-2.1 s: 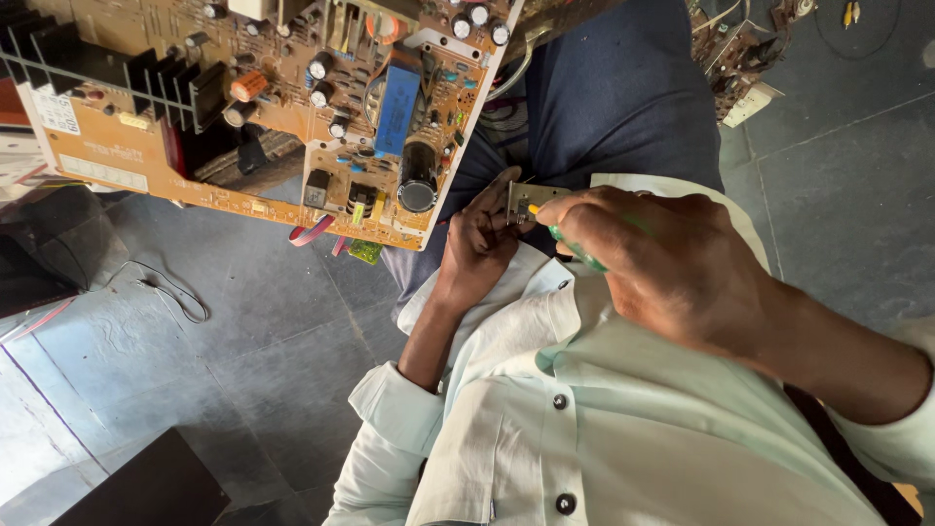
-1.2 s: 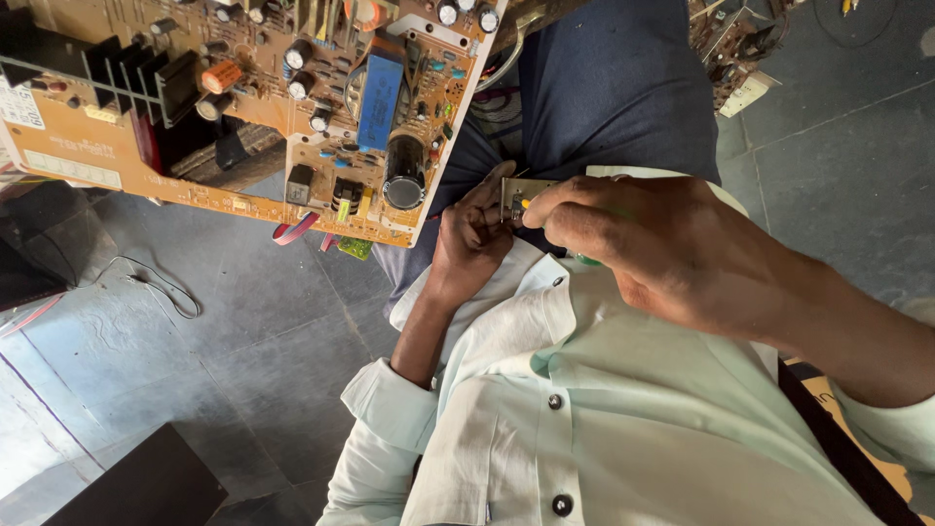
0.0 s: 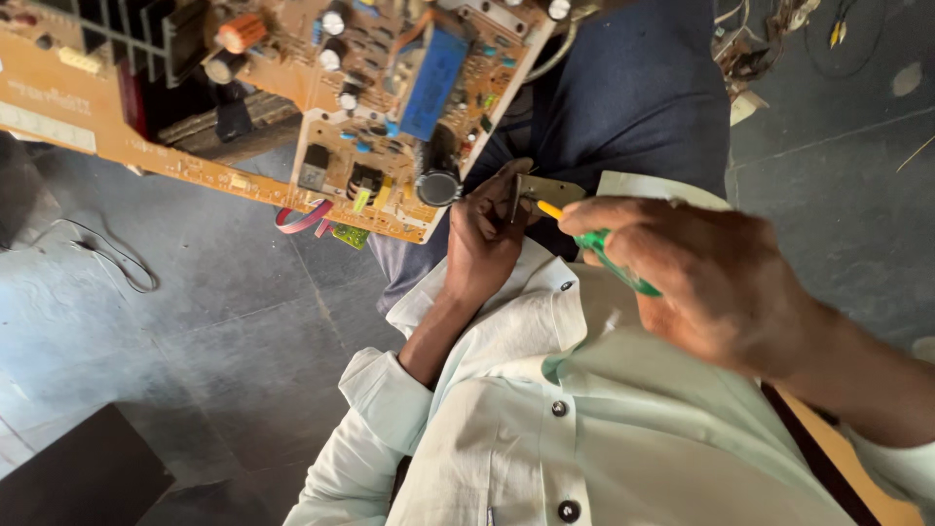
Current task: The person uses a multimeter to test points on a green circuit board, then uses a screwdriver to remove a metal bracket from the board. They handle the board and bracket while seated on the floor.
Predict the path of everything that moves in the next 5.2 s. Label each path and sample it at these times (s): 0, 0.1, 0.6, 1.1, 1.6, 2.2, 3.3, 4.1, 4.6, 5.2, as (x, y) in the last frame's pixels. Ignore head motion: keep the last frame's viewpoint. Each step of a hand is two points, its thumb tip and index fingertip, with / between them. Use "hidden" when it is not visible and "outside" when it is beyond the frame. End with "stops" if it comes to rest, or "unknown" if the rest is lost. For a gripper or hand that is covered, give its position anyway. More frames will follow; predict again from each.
green-handled screwdriver with yellow shaft: (592, 241) (589, 245) (572, 283) (594, 251) (599, 264) (602, 248) (631, 271) outside outside outside
metal bracket: (544, 196) (542, 195) (538, 180) hidden hidden hidden hidden (565, 178) (586, 172) (621, 144)
left hand: (525, 206)/(527, 163) (524, 205)/(525, 161) (507, 203)/(501, 163) (527, 192)/(536, 169) (543, 201)/(495, 120) (511, 191)/(483, 159) (497, 213)/(494, 168) (541, 232)/(524, 147) (565, 222)/(542, 140) (615, 220)/(573, 174)
right hand: (620, 258)/(615, 239) (605, 258)/(610, 242) (575, 310)/(583, 293) (605, 296)/(558, 240) (571, 275)/(562, 242) (584, 270)/(585, 235) (609, 241)/(589, 224) outside outside (660, 170)/(709, 94)

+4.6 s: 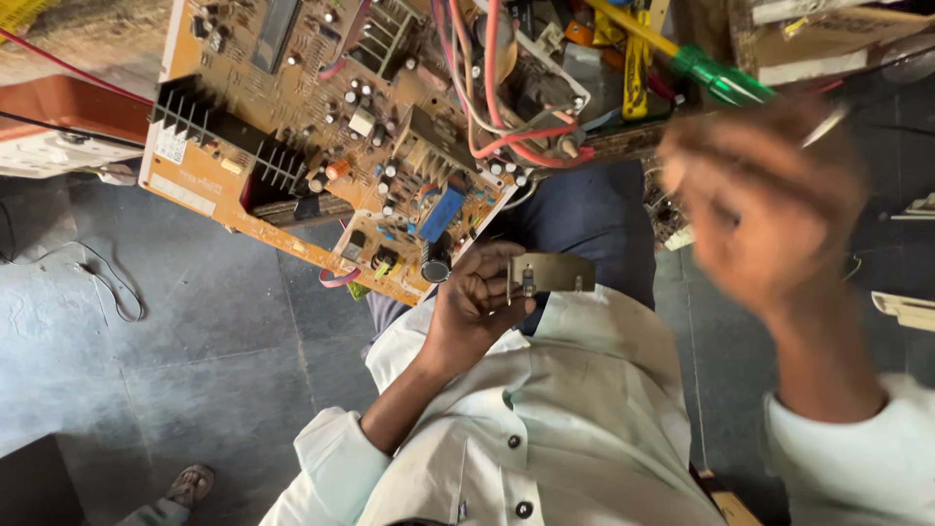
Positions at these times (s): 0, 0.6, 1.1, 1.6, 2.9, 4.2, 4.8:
metal bracket: (548, 273) (571, 259) (630, 248) (613, 230) (608, 222) (509, 315) (501, 323)
wooden tool drawer: (621, 95) (621, 95) (621, 95) (621, 95) (621, 95) (580, 90) outside
left hand: (530, 305)/(520, 247) (564, 309)/(539, 273) (611, 322)/(624, 264) (584, 272)/(586, 233) (613, 281)/(615, 196) (500, 324)/(497, 274) (496, 334)/(502, 272)
right hand: (658, 174)/(657, 163) (593, 281)/(627, 238) (647, 263)/(660, 215) (644, 252)/(660, 203) (681, 181)/(701, 129) (659, 222)/(625, 200) (588, 164)/(571, 160)

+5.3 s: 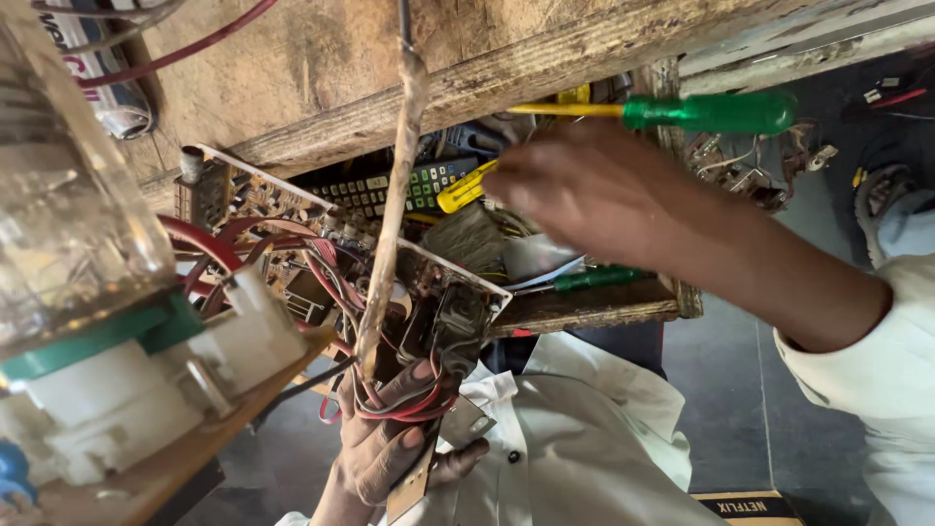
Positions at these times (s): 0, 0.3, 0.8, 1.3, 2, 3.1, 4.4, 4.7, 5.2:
metal bracket: (435, 456) (423, 454) (378, 446) (206, 498) (187, 505) (312, 427) (226, 457) (192, 452) (369, 457)
large orange circuit board: (329, 285) (329, 285) (323, 301) (265, 329) (266, 307) (267, 344) (217, 315) stops
blue-handled pliers: hidden hidden hidden hidden hidden hidden hidden (503, 195) (668, 193)
left hand: (479, 445)/(407, 435) (462, 443)/(398, 437) (447, 445)/(324, 461) (345, 449)/(243, 450) (296, 450)/(196, 459) (374, 415)/(262, 444) (320, 459)/(194, 443) (275, 506)/(201, 419) (359, 491)/(393, 439)
right hand: (526, 187)/(512, 174) (554, 289)/(523, 284) (507, 310)/(491, 271) (447, 384)/(399, 337) (477, 405)/(419, 365) (457, 281)/(421, 248) (444, 272)/(427, 236) (554, 220)/(538, 169) (687, 238)/(638, 219)

